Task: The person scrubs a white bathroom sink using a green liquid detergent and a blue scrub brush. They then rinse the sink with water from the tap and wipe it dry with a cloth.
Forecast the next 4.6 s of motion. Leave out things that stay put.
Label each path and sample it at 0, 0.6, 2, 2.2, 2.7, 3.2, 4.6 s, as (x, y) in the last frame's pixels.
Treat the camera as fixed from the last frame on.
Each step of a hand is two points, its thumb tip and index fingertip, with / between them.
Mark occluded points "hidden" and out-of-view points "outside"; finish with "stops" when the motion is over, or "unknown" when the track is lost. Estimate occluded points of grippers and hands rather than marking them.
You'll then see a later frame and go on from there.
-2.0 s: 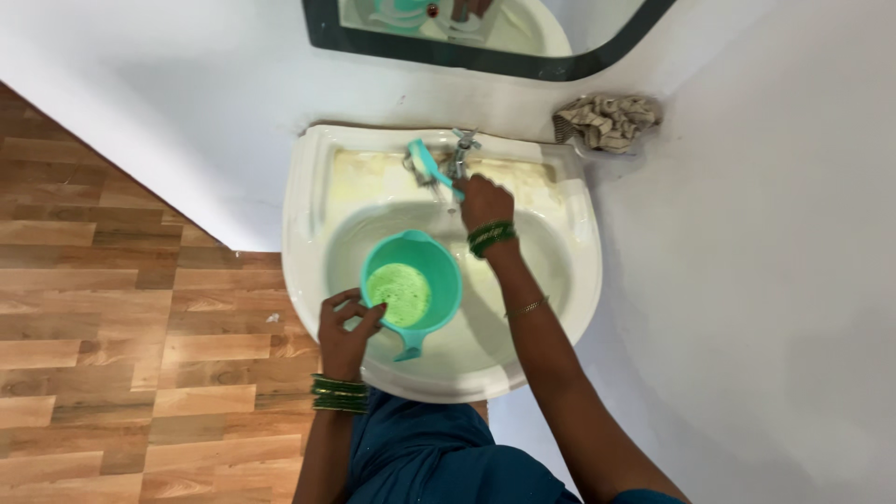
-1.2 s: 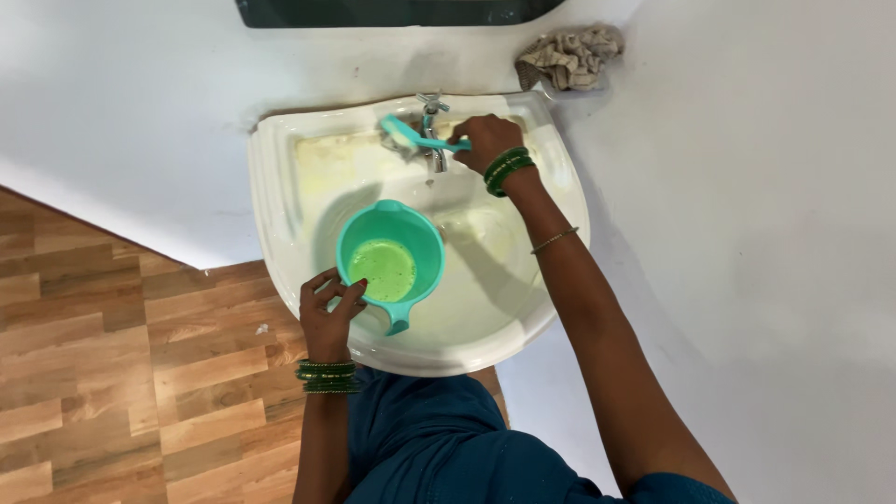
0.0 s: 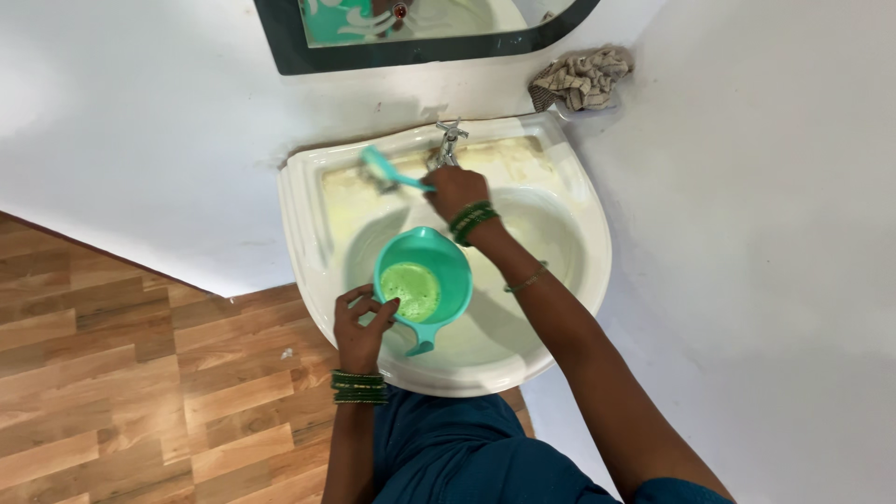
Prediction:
teal plastic mug: (423, 280) (376, 260) (428, 315) (428, 314) (434, 312) (452, 308) (474, 307)
blue scrub brush: (395, 175) hidden (391, 190) (400, 196) (385, 216) (382, 181) (436, 161)
left hand: (398, 303)/(374, 291) (359, 304)/(352, 315) (436, 361)/(430, 363) (437, 360)/(430, 361) (443, 358)/(425, 365) (457, 351)/(434, 357) (475, 348)/(446, 352)
right hand: (426, 194)/(423, 185) (434, 242)/(426, 231) (433, 201)/(422, 191) (440, 200)/(432, 195) (435, 219)/(419, 210) (420, 190)/(410, 178) (467, 159)/(463, 154)

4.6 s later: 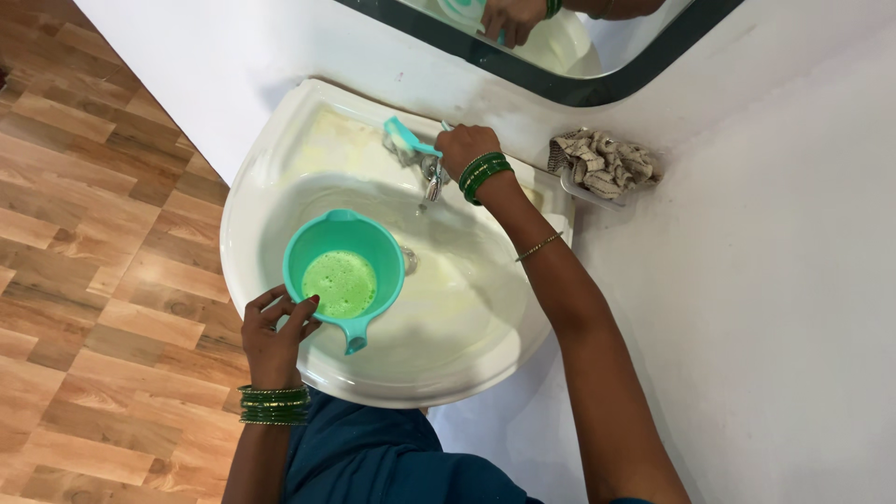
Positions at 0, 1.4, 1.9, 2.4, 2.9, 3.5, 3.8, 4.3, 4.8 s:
teal plastic mug: (344, 269) (351, 265) (350, 263) (353, 260) (344, 258) (320, 239) (311, 235) (316, 200) (315, 197)
blue scrub brush: (416, 143) (389, 133) (381, 127) (428, 148) (366, 112) (361, 173) (427, 156) (388, 241) (485, 250)
left hand: (315, 301)/(291, 290) (321, 293)/(305, 285) (321, 290)/(315, 301) (323, 287)/(316, 296) (313, 285)/(306, 297) (289, 275)/(282, 277) (279, 268)/(270, 272) (275, 233)/(269, 235) (272, 225)/(267, 224)
right hand: (444, 157)/(444, 153) (423, 148)/(421, 145) (418, 144)/(419, 149) (457, 164)/(458, 168) (406, 128)/(398, 127) (410, 199)/(398, 184) (450, 202)/(443, 185) (399, 279)/(397, 259) (498, 289)/(500, 270)

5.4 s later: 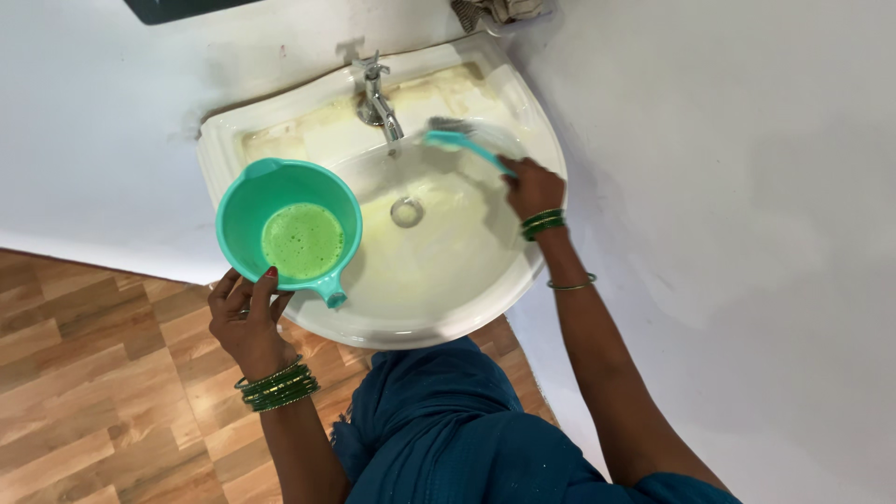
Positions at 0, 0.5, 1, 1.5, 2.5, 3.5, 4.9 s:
teal plastic mug: (290, 225) (283, 209) (257, 204) (242, 197) (257, 196) (261, 200) (263, 203)
blue scrub brush: (470, 146) (432, 212) (350, 250) (347, 243) (333, 264) (370, 257) (429, 297)
left hand: (272, 273)/(270, 273) (268, 259)/(230, 254) (242, 263)/(215, 259) (228, 255)/(233, 264) (239, 249)/(236, 258) (240, 252)/(240, 257) (246, 252)/(243, 263)
right hand: (506, 177)/(501, 156) (460, 231)/(454, 228) (384, 280)/(372, 260) (376, 274)/(366, 247) (330, 275)/(335, 261) (380, 271)/(375, 263) (466, 308)/(448, 294)

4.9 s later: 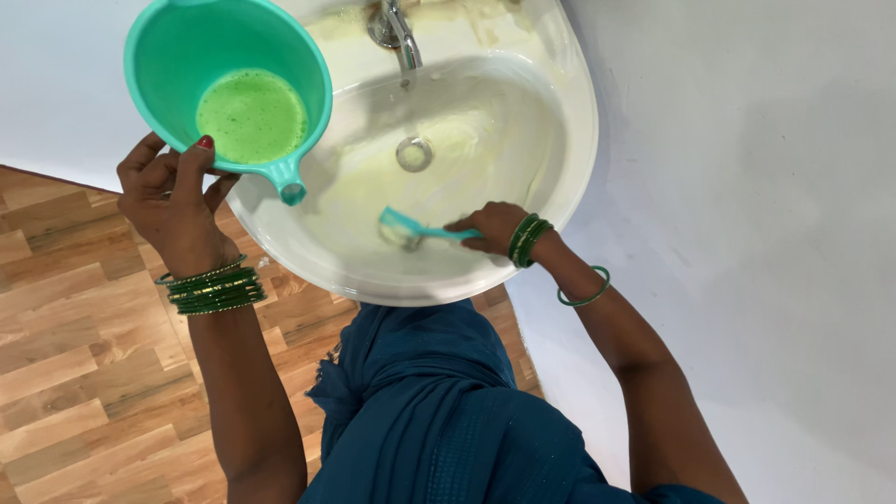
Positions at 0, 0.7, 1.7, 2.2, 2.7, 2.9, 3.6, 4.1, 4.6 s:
teal plastic mug: (228, 84) (240, 87) (226, 83) (225, 80) (228, 80) (227, 83) (240, 99) (224, 114) (239, 119)
blue scrub brush: (424, 230) (408, 192) (343, 187) (333, 193) (335, 213) (336, 198) (346, 190) (382, 162) (336, 232)
left hand: (207, 141)/(206, 154) (218, 143)/(221, 155) (202, 137)/(208, 157) (202, 135)/(210, 150) (204, 138)/(212, 148) (201, 140)/(210, 149) (214, 153)/(220, 160) (204, 171)/(208, 177) (217, 173)/(217, 177)
right hand: (462, 245)/(446, 229) (442, 227)/(432, 200) (369, 221)/(362, 196) (360, 231)/(353, 198) (361, 244)/(349, 208) (357, 233)/(348, 197) (340, 180)/(338, 187) (379, 147)/(377, 156) (364, 245)/(346, 229)

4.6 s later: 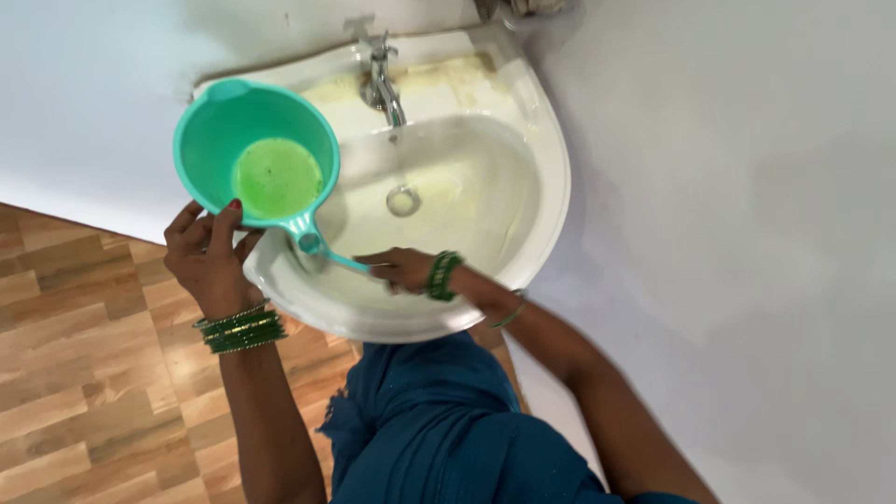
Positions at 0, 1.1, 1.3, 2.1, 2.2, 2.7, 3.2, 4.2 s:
teal plastic mug: (256, 155) (289, 179) (294, 182) (292, 185) (294, 184) (310, 172) (302, 166) (316, 155)
blue scrub brush: (339, 259) (459, 264) (412, 257) (388, 211) (389, 212) (449, 236) (406, 270) (490, 216)
left hand: (236, 205)/(234, 209) (279, 229)/(279, 232) (286, 229)/(288, 236) (287, 235)/(292, 243) (289, 234)/(293, 241) (300, 219)/(303, 225) (292, 213)/(292, 217) (298, 194)/(296, 201)
right hand: (366, 270)/(348, 255) (496, 258)/(474, 256) (449, 256)/(423, 249) (426, 228)/(405, 217) (429, 229)/(408, 219) (487, 225)/(467, 223) (465, 272)/(440, 268) (531, 212)/(530, 216)

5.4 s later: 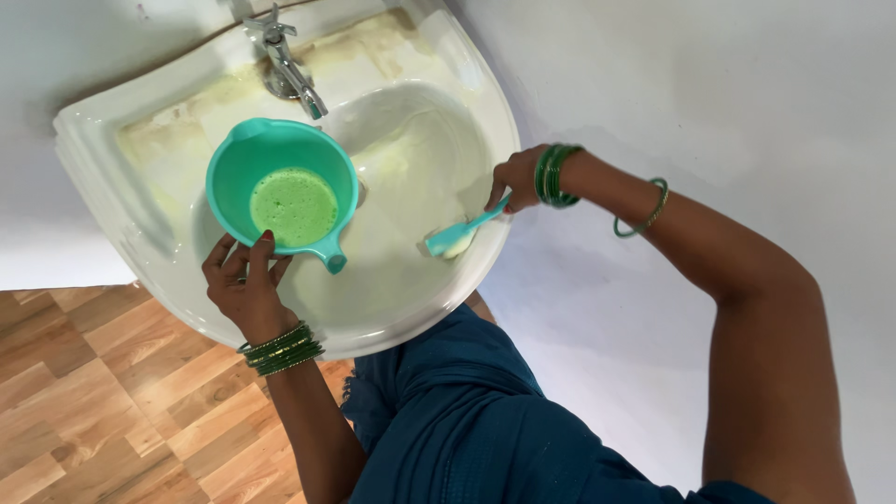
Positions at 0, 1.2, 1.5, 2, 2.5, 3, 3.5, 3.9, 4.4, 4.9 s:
teal plastic mug: (281, 188) (291, 198) (300, 201) (292, 196) (288, 194) (313, 184) (313, 190) (340, 172) (352, 168) (373, 167)
blue scrub brush: (466, 228) (385, 153) (403, 149) (364, 157) (416, 123) (406, 94) (380, 106) (426, 91) (420, 85) (467, 59)
left hand: (271, 237)/(235, 233) (286, 245)/(263, 253) (296, 250)/(284, 262) (298, 243)/(258, 255) (300, 241)/(267, 259) (315, 230)/(296, 239) (317, 234)/(280, 248) (341, 215)/(313, 222) (350, 212)/(312, 220) (366, 211)/(333, 216)
right hand: (515, 206)/(495, 205) (412, 142)/(405, 140) (437, 147)/(417, 143) (396, 163)/(370, 152) (456, 134)/(436, 116) (445, 129)/(430, 100) (409, 139)/(398, 120) (453, 130)/(446, 106) (453, 132)/(445, 108) (490, 103)/(485, 78)

